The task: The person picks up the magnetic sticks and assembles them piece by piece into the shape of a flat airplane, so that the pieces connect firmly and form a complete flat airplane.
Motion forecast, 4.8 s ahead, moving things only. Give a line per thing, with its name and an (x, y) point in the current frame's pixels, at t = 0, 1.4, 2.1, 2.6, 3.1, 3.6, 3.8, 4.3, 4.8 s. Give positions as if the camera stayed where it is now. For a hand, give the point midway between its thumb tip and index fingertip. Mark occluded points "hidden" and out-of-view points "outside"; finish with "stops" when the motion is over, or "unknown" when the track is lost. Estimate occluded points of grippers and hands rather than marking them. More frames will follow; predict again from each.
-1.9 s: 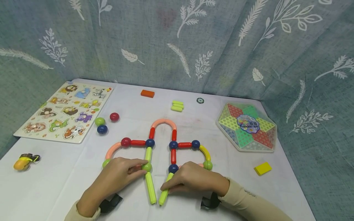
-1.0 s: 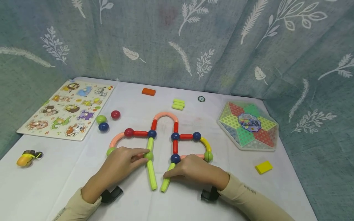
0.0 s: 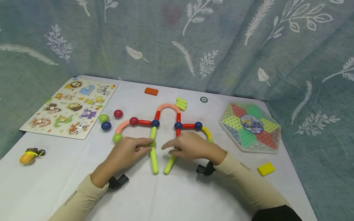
red magnetic ball: (118, 114) (119, 114) (163, 140) (163, 173) (159, 177) stops
left hand: (147, 146) (150, 170) (151, 170) (151, 170) (151, 168) (151, 171) (152, 176) stops
right hand: (159, 151) (112, 115) (155, 142) (158, 173) (153, 178) (164, 167) (166, 161) stops

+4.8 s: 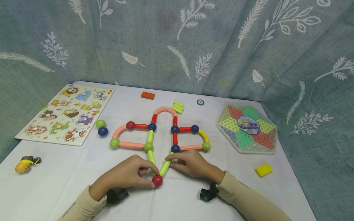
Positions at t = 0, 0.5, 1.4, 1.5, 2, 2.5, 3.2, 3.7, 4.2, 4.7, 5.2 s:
short lime magnetic stick: (178, 110) (178, 110) (178, 110) (179, 111) (189, 107) (147, 148) (147, 186) (149, 194) stops
left hand: (150, 180) (146, 168) (173, 111) (173, 111) (183, 110) (145, 145) (144, 186) (146, 190) (148, 186) (154, 180) (153, 181)
right hand: (162, 163) (161, 168) (154, 180) (154, 180) (154, 180) (153, 180) (153, 180) (153, 180) (153, 180) (172, 125) (176, 107)

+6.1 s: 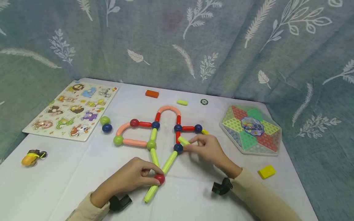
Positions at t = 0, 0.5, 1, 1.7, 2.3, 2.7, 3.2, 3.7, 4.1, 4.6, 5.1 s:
short lime magnetic stick: (185, 142) (173, 183) (172, 186) stops
blue magnetic ball: (107, 128) (107, 128) (107, 128) (107, 128) (107, 127) (108, 127) (105, 125) (104, 139) (134, 180) (144, 200) (143, 197)
left hand: (155, 178) (155, 178) (155, 178) (155, 177) (104, 129) (102, 128) (99, 127) (99, 138) (128, 180) (137, 199) (137, 197)
right hand: (180, 145) (169, 184) (168, 189) (162, 179) (152, 178) (153, 177) (153, 174) (154, 172) stops

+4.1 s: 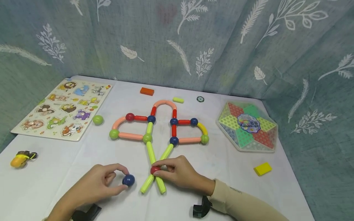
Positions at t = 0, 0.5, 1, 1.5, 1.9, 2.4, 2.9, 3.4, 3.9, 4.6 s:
blue magnetic ball: (128, 180) (139, 200) (138, 198) (139, 199) (139, 199) (139, 199) (139, 199) (139, 199) hidden hidden
green magnetic ball: (98, 120) (98, 120) (98, 120) (98, 120) (98, 120) (100, 120) (112, 128) (155, 184) (166, 200) (164, 200)
left hand: (122, 180) (131, 200) (131, 197) (131, 197) (99, 132) (94, 120) (106, 128) (150, 186) (160, 202) (157, 201)

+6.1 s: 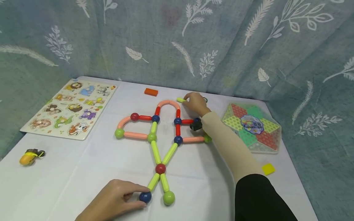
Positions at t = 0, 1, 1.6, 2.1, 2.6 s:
short lime magnetic stick: (181, 100) (170, 176) (162, 194) stops
green magnetic ball: (169, 198) (169, 198) (173, 195) (176, 193) (176, 193)
right hand: (177, 102) (165, 178) (158, 197) (162, 193) (161, 192)

